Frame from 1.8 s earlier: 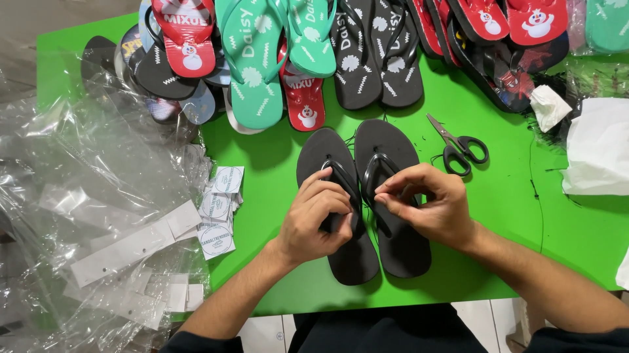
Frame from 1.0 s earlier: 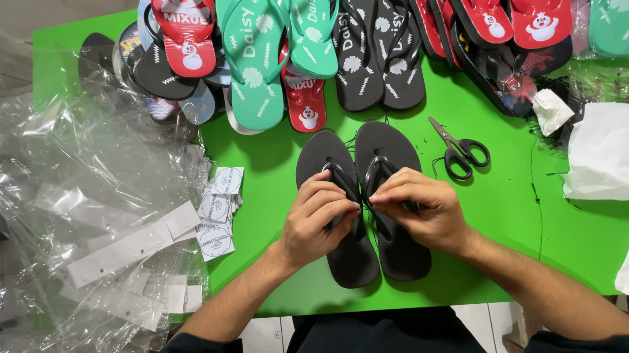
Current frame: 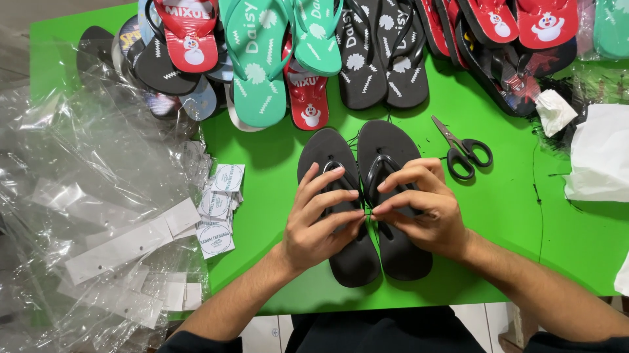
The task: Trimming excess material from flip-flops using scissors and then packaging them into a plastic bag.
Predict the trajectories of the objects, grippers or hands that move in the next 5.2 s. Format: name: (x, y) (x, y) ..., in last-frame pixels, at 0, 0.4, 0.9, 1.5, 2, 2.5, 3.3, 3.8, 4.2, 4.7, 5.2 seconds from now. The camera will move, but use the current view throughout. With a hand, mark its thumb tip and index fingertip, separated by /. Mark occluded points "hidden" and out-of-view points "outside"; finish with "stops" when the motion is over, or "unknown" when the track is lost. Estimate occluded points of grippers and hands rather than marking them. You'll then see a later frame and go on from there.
left hand: (364, 211)/(361, 214) (361, 213)/(360, 215) (362, 213)/(361, 216) (363, 213)/(361, 214) (364, 213)/(359, 211) (361, 209)/(359, 208) (361, 212)/(363, 213) (361, 212)/(362, 212) (343, 217)/(345, 198) (291, 171)/(301, 180) (299, 181)/(291, 183)
right hand: (372, 211)/(379, 209) (370, 212)/(378, 210) (368, 214)/(376, 211) (370, 213)/(375, 207) (372, 212)/(374, 207) (372, 211)/(374, 208) (369, 209)/(371, 207) (368, 212)/(370, 208) (386, 189)/(382, 175) (421, 156)/(420, 153) (423, 152)/(435, 175)

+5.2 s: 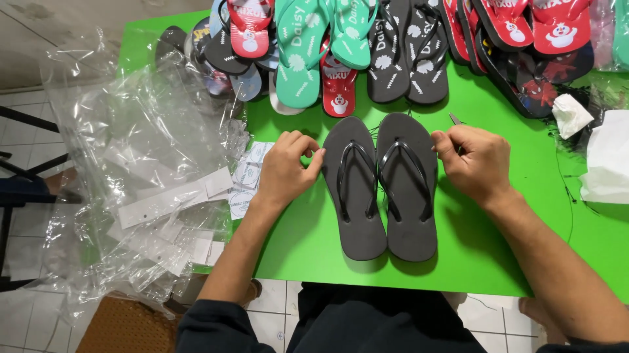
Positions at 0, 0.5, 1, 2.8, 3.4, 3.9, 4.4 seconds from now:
clear plastic bag: hidden hidden hidden outside (383, 36) (358, 58) (367, 62)
left hand: (321, 151)/(314, 153) (275, 167)/(266, 153) (277, 165)/(268, 152) outside (419, 106)/(419, 110) (362, 143)/(365, 139) (316, 113)/(316, 125)
right hand: (434, 132)/(445, 156) (427, 142)/(432, 155) (426, 147)/(426, 144) (423, 156)/(423, 152) (465, 119)/(493, 72) (443, 125)/(443, 117) (465, 110)/(466, 101)

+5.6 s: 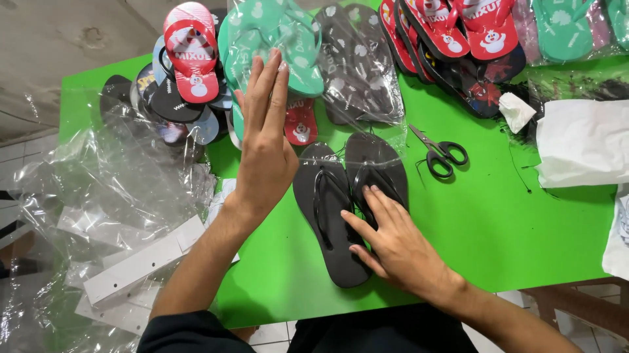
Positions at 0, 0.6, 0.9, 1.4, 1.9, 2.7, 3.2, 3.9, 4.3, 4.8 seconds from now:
pair of plain black flip-flops: (352, 208) (357, 219) (383, 241) (413, 285) (386, 263) (360, 211) (365, 175) (375, 155) (384, 178) (387, 190)
clear plastic bag: (319, 83) (319, 87) (320, 94) (327, 115) (325, 123) (326, 117) (356, 113) (383, 141) (391, 174) (385, 190)
left hand: (265, 133)/(285, 69) (258, 161)/(280, 97) (261, 164)/(280, 100) (277, 198)/(302, 147) (275, 212)/(316, 177) (308, 242)/(351, 215) (340, 254)/(363, 231) (365, 286)/(390, 277) (344, 287)/(379, 284) (334, 293)/(367, 279)
right hand: (351, 247)/(343, 213) (352, 261)/(347, 221) (387, 294)/(374, 244) outside/(427, 301) (431, 277)/(394, 245) (401, 238)/(375, 202) (401, 224)/(390, 184) (393, 210)/(387, 174) (394, 230)/(377, 190) (368, 237)/(377, 183)

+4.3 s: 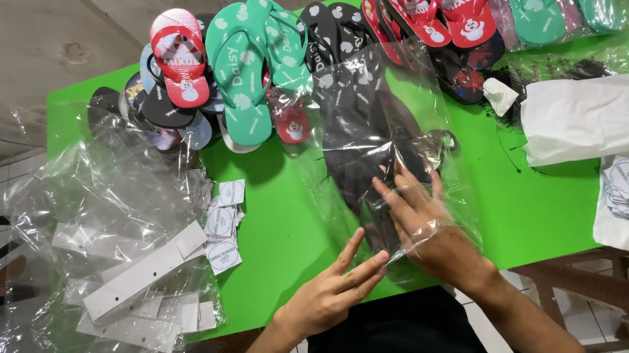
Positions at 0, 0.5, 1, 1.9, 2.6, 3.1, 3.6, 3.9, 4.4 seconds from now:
pair of plain black flip-flops: (381, 167) (385, 179) (384, 181) (369, 184) (367, 188) (369, 195) stops
clear plastic bag: (388, 162) (384, 181) (383, 179) (374, 180) (367, 180) (367, 187) (362, 190) stops
left hand: (350, 277)/(385, 270) (341, 284)/(373, 267) (353, 287)/(372, 269) (347, 297)/(361, 279) (337, 302)/(353, 283) (322, 325)/(340, 306) (318, 310)/(320, 305) (318, 311)/(318, 310) (322, 303)/(320, 300)
right hand: (395, 217)/(376, 178) (369, 227)/(375, 174) (378, 272)/(376, 181) (353, 271)/(359, 182) (348, 268)/(356, 183) (431, 307)/(415, 289) (466, 276)/(455, 267) (469, 273)/(464, 268) (461, 277)/(458, 266)

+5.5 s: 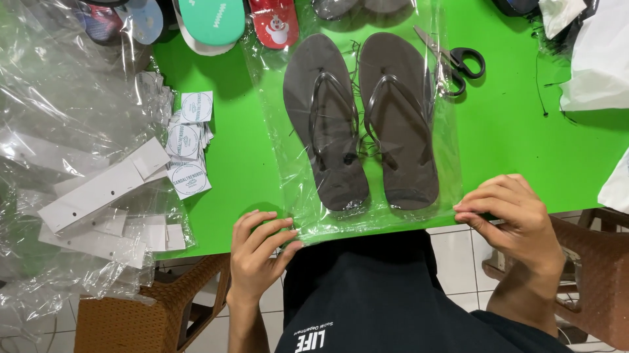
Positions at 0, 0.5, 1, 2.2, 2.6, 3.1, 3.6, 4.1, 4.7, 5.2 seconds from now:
small white label with round logo: (189, 178) (189, 178) (189, 178) (189, 178) (189, 178) (176, 190) (301, 227) (340, 252) (358, 255) (347, 288)
left hand: (302, 241)/(295, 234) (281, 231)/(270, 238) (286, 230)/(279, 238) (275, 273)/(275, 266) (184, 193)/(157, 198) (171, 199)/(164, 200) (297, 229)/(298, 225) (330, 256)/(329, 251) (332, 240)/(323, 234) (329, 239)/(321, 244)
right hand: (456, 220)/(458, 212) (456, 210)/(468, 219) (455, 206)/(469, 216) (494, 235)/(487, 226) (479, 219)/(476, 204) (465, 227)/(467, 216) (398, 225)/(390, 205) (386, 271)/(362, 253) (397, 267)/(372, 249) (389, 287)/(360, 278)

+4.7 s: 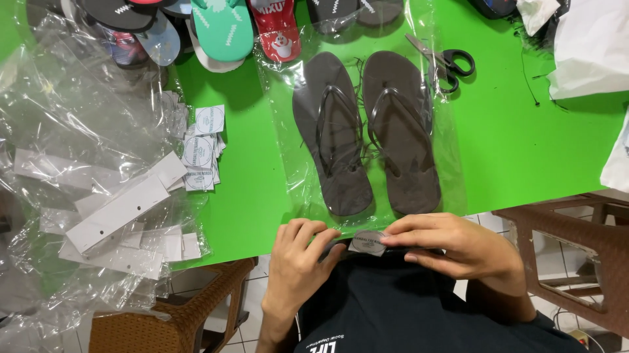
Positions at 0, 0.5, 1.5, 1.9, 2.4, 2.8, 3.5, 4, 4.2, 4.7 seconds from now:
clear plastic bag: (364, 127) (363, 129) (353, 125) (353, 127) (358, 133) (359, 133) (350, 132) stops
small white label with round logo: (368, 244) (360, 274) (338, 204) (340, 193) (331, 195) stops
left hand: (342, 241)/(333, 235) (339, 237)/(332, 242) (337, 259)/(333, 260) (336, 259)/(331, 261) (291, 266)/(307, 259) (313, 258)/(309, 258) (281, 251)/(282, 254) (288, 243)/(275, 242) (285, 237)/(273, 239) (309, 244)/(301, 250)
right hand: (406, 259)/(380, 242) (400, 278)/(372, 272) (351, 246)/(339, 220) (350, 244)/(342, 201) (469, 264)/(453, 254) (475, 225)/(467, 204) (449, 225)/(450, 224) (449, 209)/(458, 200) (449, 209)/(461, 194) (442, 201)/(449, 186)

